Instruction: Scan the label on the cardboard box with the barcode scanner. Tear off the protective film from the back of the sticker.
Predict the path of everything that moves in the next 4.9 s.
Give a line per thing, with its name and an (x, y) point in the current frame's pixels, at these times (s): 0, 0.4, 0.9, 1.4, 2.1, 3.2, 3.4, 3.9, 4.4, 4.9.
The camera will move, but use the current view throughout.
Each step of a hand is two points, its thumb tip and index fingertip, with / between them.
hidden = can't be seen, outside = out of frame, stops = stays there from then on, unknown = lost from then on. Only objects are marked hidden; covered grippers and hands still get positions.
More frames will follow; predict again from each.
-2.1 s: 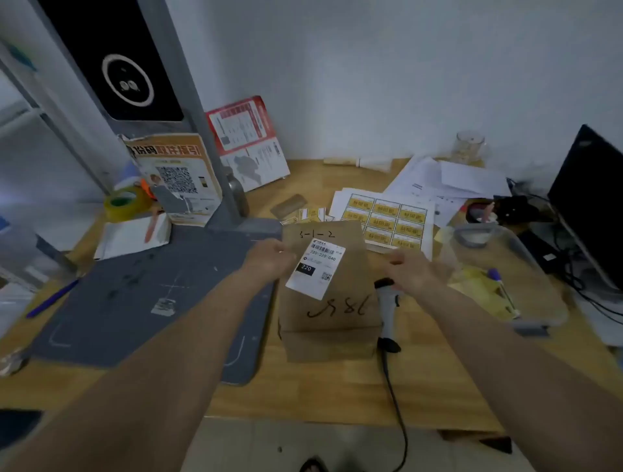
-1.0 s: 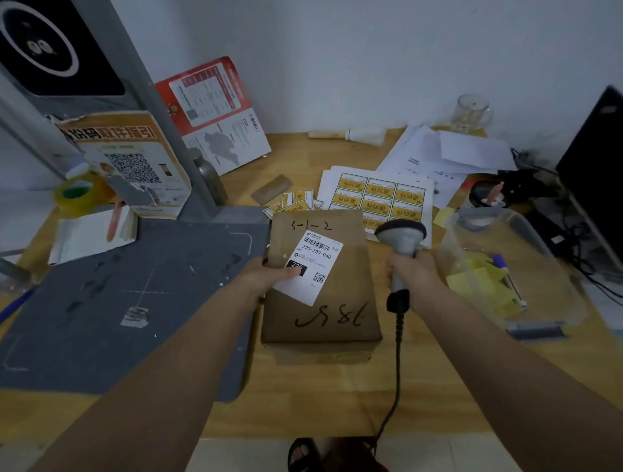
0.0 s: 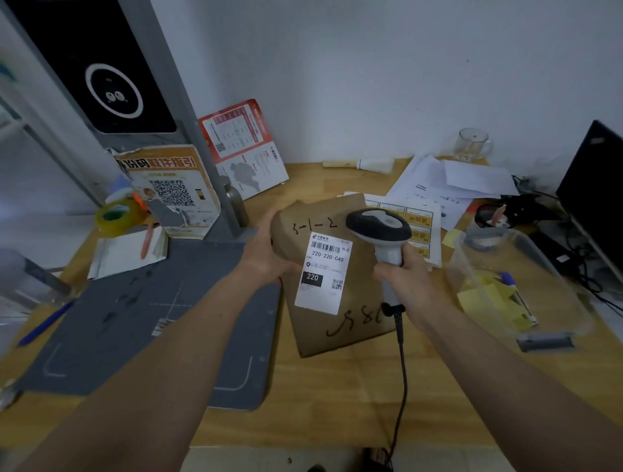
brown cardboard box with white label: (336, 274) (328, 272) (327, 270) (328, 270) (333, 274) (357, 292) stops
corded handheld barcode scanner: (387, 253) (385, 298) (390, 309) (395, 310) (416, 299) stops
yellow printed sticker with backing: hidden hidden hidden hidden hidden (313, 230) (313, 230) (313, 230) (308, 236) (310, 212)
left hand: (306, 272)/(281, 208) (301, 268)/(280, 212) (298, 265)/(279, 211) (299, 265)/(283, 212) (302, 271)/(285, 224) (349, 280)/(324, 226) (323, 231)/(308, 219) (288, 230)/(290, 232) (289, 236)/(289, 239) (314, 219)/(318, 229)
right hand: (372, 270)/(375, 248) (360, 287)/(366, 308) (363, 295)/(370, 327) (368, 296)/(375, 326) (388, 286)/(392, 310) (412, 292)/(419, 290) (413, 254)/(414, 253) (327, 217)/(326, 222) (315, 244)/(314, 221) (315, 209)/(320, 214)

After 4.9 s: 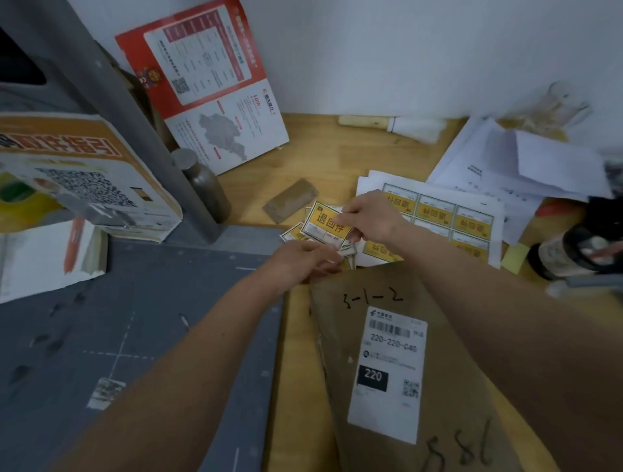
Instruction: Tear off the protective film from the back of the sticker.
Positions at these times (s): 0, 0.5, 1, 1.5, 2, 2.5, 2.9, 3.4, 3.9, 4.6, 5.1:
yellow printed sticker with backing: (327, 225) (430, 286) (557, 398) (612, 444) outside outside hidden hidden hidden hidden hidden
left hand: (338, 248)/(340, 257) (423, 283)/(418, 269) (503, 395)/(557, 427) (575, 450)/(576, 430) outside outside unknown
right hand: (336, 220)/(343, 228) (456, 282)/(467, 294) outside outside outside unknown

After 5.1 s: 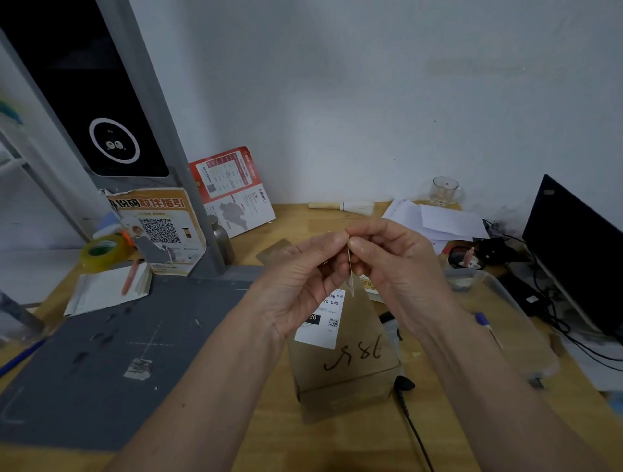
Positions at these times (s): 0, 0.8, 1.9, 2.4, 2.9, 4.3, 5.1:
yellow printed sticker with backing: (350, 263) (346, 253) (343, 239) (340, 241) (346, 259) (334, 241) (355, 245)
left hand: (348, 239)/(356, 239) (341, 235)/(349, 227) (350, 230)/(351, 209) (340, 230)/(349, 213) (347, 225)/(347, 213) (336, 233)/(340, 228) (345, 236)/(353, 220)
right hand: (351, 245)/(343, 231) (350, 235)/(346, 220) (347, 220)/(347, 209) (344, 222)/(343, 212) (346, 218)/(345, 209) (357, 221)/(357, 217) (353, 223)/(355, 221)

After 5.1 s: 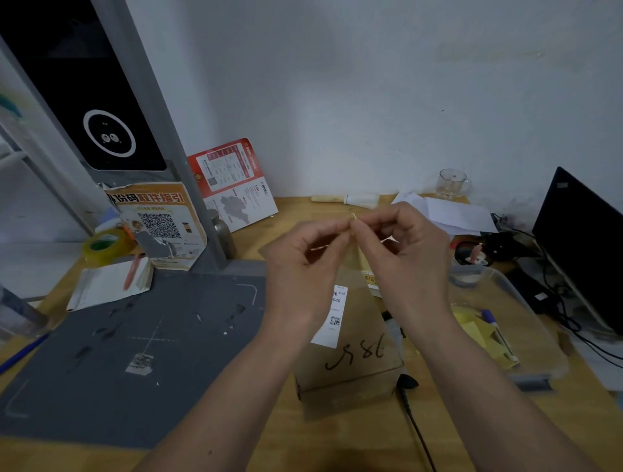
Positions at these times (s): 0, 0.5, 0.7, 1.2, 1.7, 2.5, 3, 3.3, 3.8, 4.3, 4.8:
yellow printed sticker with backing: (356, 245) (349, 245) (347, 243) (340, 236) (329, 239) (340, 247) (343, 254) (350, 256) stops
left hand: (347, 235)/(355, 218) (342, 234)/(356, 208) (344, 232)/(357, 208) (353, 230)/(352, 207) (342, 222)/(345, 218) (342, 223)/(345, 209) (345, 222)/(346, 209) (345, 227)/(350, 212) (344, 228)/(354, 218) (346, 234)/(354, 223) (348, 236)/(353, 221)
right hand: (354, 222)/(357, 220) (354, 217)/(354, 220) (355, 217)/(353, 218) (355, 214)/(355, 217) (344, 222)/(345, 220) (343, 226)/(344, 218) (345, 223)/(347, 213) (350, 221)/(350, 210) (356, 224)/(354, 224) (360, 227)/(356, 225) (359, 229)/(355, 231)

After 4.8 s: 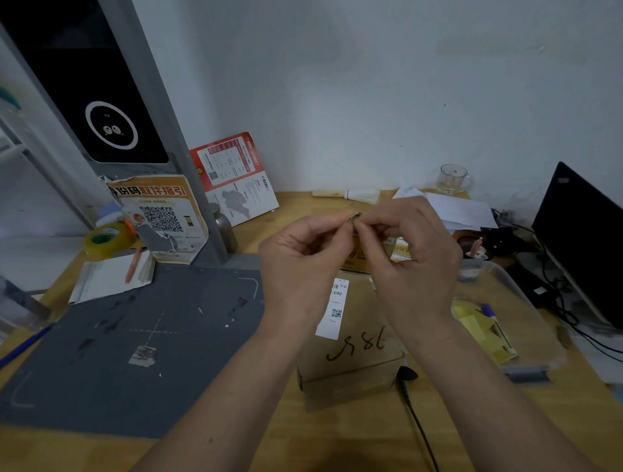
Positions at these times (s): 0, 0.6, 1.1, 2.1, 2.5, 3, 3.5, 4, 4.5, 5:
yellow printed sticker with backing: (355, 250) (341, 223) (329, 202) (330, 233) (333, 251) (348, 255) (352, 253) (350, 256) (353, 261) (356, 262)
left hand: (351, 226)/(358, 211) (343, 222)/(314, 177) (321, 208)/(333, 204) (323, 219)/(318, 204) (322, 224)/(336, 215) (345, 229)/(352, 215) (348, 240)/(362, 215) (347, 240)/(360, 219) (355, 237)/(369, 218) (355, 238)/(367, 219)
right hand: (363, 219)/(359, 221) (346, 226)/(341, 229) (344, 237)/(340, 241) (361, 224)/(358, 231) (337, 237)/(337, 253) (349, 233)/(350, 243) (357, 224)/(350, 232) (358, 228)/(350, 236) (363, 224)/(357, 232) (361, 228)/(358, 234)

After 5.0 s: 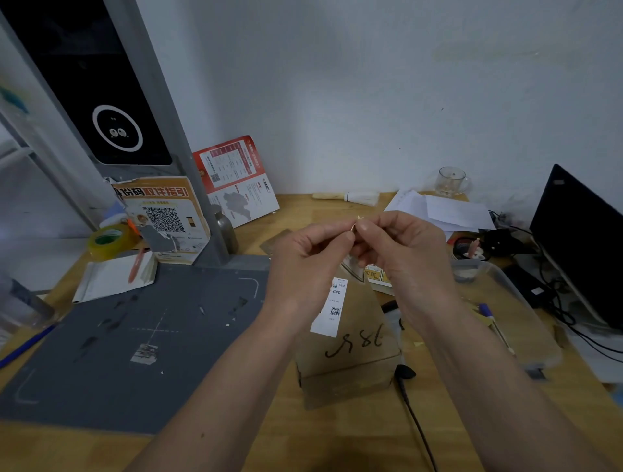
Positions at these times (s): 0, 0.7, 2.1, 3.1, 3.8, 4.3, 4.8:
yellow printed sticker with backing: (352, 257) (354, 254) (357, 252) (352, 248) (360, 216) stops
left hand: (351, 234)/(362, 216) (354, 236)/(365, 214) (348, 227)/(356, 228) (342, 222)/(351, 226) (342, 226)/(348, 234) (342, 223)/(351, 227) (333, 220)/(342, 219)
right hand: (357, 225)/(354, 230) (360, 230)/(355, 231) (351, 231)/(350, 235) (349, 227)/(346, 231) (350, 231)/(348, 233) (355, 231)/(351, 233) (361, 226)/(364, 218)

